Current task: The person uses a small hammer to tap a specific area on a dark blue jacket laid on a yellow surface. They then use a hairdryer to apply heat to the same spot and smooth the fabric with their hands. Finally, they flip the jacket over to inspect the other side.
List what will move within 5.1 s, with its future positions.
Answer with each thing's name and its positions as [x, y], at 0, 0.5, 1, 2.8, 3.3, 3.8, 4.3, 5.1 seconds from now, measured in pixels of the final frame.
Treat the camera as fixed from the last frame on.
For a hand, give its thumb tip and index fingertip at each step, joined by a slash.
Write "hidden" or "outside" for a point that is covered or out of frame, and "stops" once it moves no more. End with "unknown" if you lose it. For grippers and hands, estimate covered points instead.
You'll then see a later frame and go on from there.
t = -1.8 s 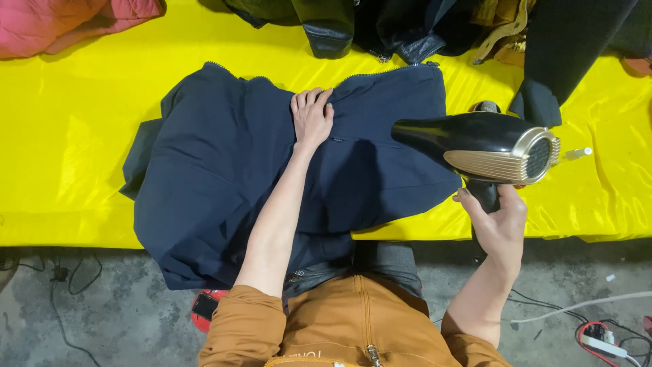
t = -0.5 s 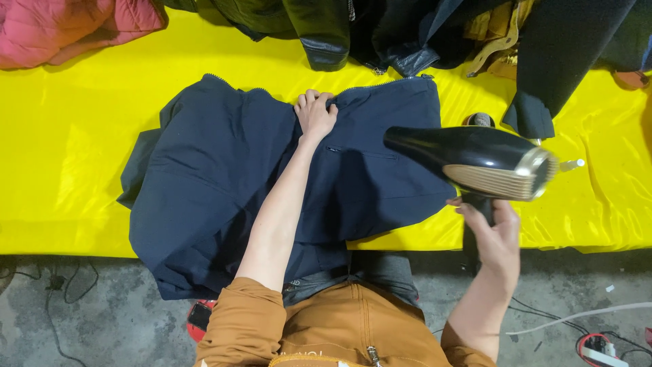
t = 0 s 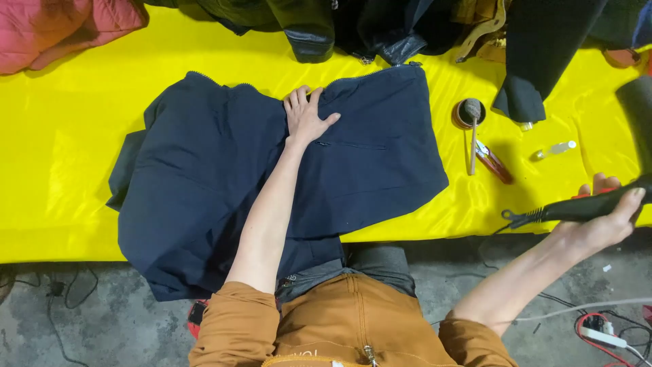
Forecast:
black and gold hairdryer: [634, 183] [624, 167] [610, 158] [622, 147] stops
left hand: [339, 111]/[321, 87] [336, 109]/[320, 88] [336, 109]/[320, 88] [330, 98]/[325, 85] [352, 106]/[356, 88] [360, 117]/[352, 94] [399, 122]/[394, 95] [405, 121]/[403, 94]
right hand: [635, 191]/[630, 185] [623, 184]/[605, 180] [611, 177]/[592, 174] [633, 152]/[641, 154] [366, 122]/[384, 101] [382, 125]/[401, 104] [406, 126]/[420, 101] [410, 127]/[422, 101]

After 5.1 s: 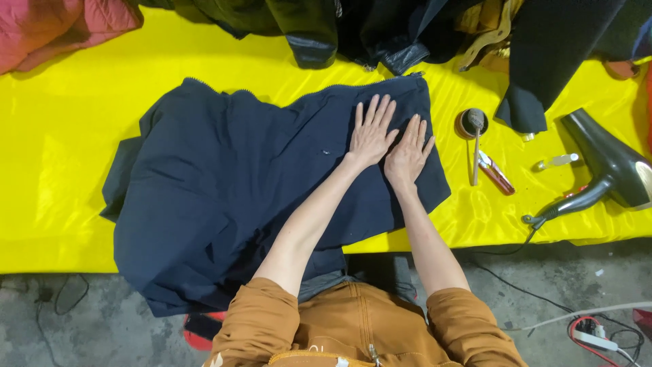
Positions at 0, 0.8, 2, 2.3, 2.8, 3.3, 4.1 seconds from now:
left hand: [398, 131]/[396, 104] [371, 127]/[361, 97] [406, 143]/[401, 111] [409, 141]/[409, 111] [380, 131]/[371, 101] [348, 115]/[344, 96] [312, 108]/[305, 90]
right hand: [403, 138]/[415, 113] [404, 145]/[413, 116] [417, 137]/[437, 120] [418, 136]/[438, 120] [412, 135]/[425, 120] [397, 142]/[405, 123] [345, 127]/[364, 104]

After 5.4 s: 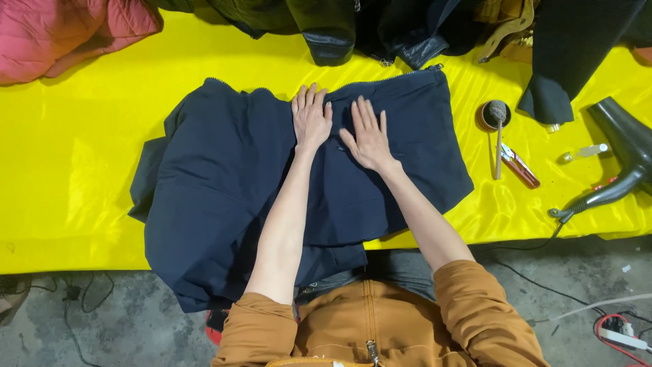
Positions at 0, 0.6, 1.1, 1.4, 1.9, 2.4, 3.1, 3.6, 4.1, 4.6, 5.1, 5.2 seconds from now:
right hand: [338, 134]/[348, 107] [387, 122]/[410, 98] [382, 125]/[406, 100] [353, 123]/[372, 97] [326, 130]/[341, 107] [335, 138]/[349, 112] [387, 125]/[409, 101] [343, 128]/[358, 102] [340, 130]/[350, 105] [385, 124]/[405, 100] [333, 134]/[344, 104] [323, 139]/[332, 111]

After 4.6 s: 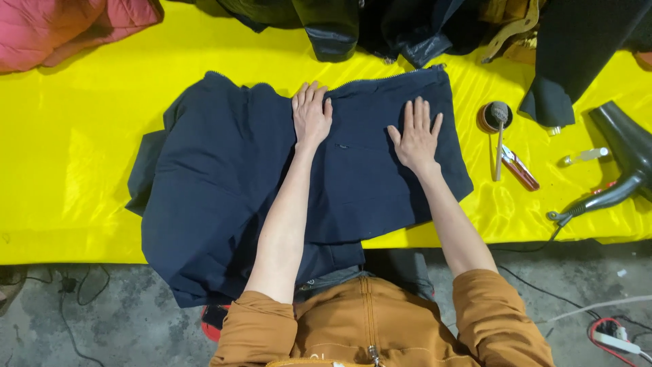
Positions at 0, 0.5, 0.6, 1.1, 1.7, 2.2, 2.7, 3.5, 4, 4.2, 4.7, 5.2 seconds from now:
dark blue jacket: [293, 179] [293, 179] [293, 179] [293, 179] [295, 180] [303, 189] [296, 181] [284, 165] [274, 137] [289, 159] [281, 159] [261, 137]
left hand: [330, 97]/[327, 88] [328, 98]/[325, 87] [328, 97]/[324, 87] [330, 96]/[327, 87] [334, 83]/[337, 81] [308, 92]/[297, 72] unknown
right hand: [387, 121]/[408, 97] [334, 130]/[346, 100] [324, 135]/[333, 107] [378, 119]/[399, 95] [426, 124]/[450, 100] [472, 83]/[463, 85] [432, 73]/[456, 23] [377, 136]/[358, 132] outside [406, 77]/[414, 78] [431, 59]/[420, 44] [468, 27]/[473, 11]

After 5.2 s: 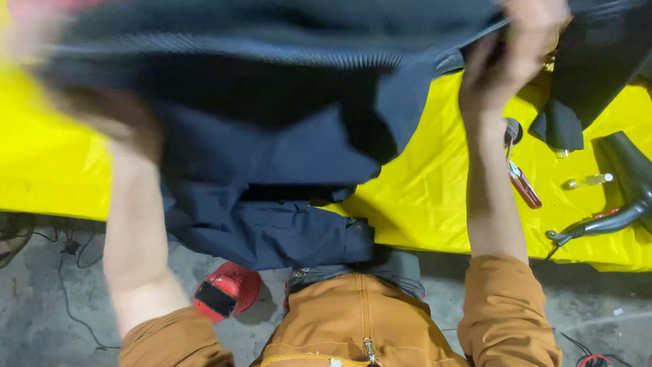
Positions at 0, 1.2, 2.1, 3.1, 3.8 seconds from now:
dark blue jacket: [280, 112] [294, 150] [300, 158] [296, 107] [309, 146]
left hand: [99, 53]/[84, 28] [264, 131]/[249, 110] [233, 131]/[228, 134] [200, 3]/[190, 23] [218, 102]/[191, 79]
right hand: [484, 38]/[491, 24] [394, 116]/[408, 87] [442, 125]/[436, 126] [529, 22]/[550, 12] [325, 130]/[333, 106]

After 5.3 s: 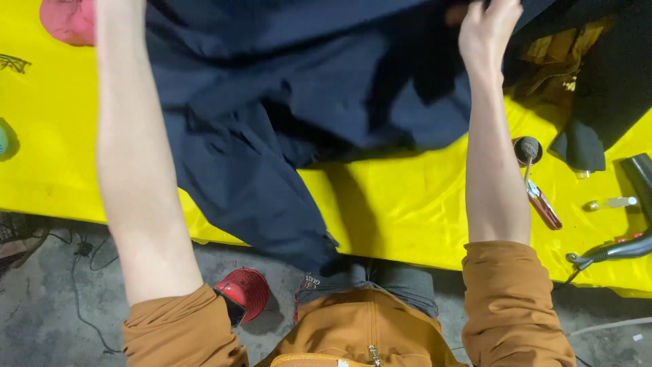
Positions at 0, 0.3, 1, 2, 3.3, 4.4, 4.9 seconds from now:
dark blue jacket: hidden [292, 96] [313, 146] [310, 79] [331, 98] [313, 132] [313, 132]

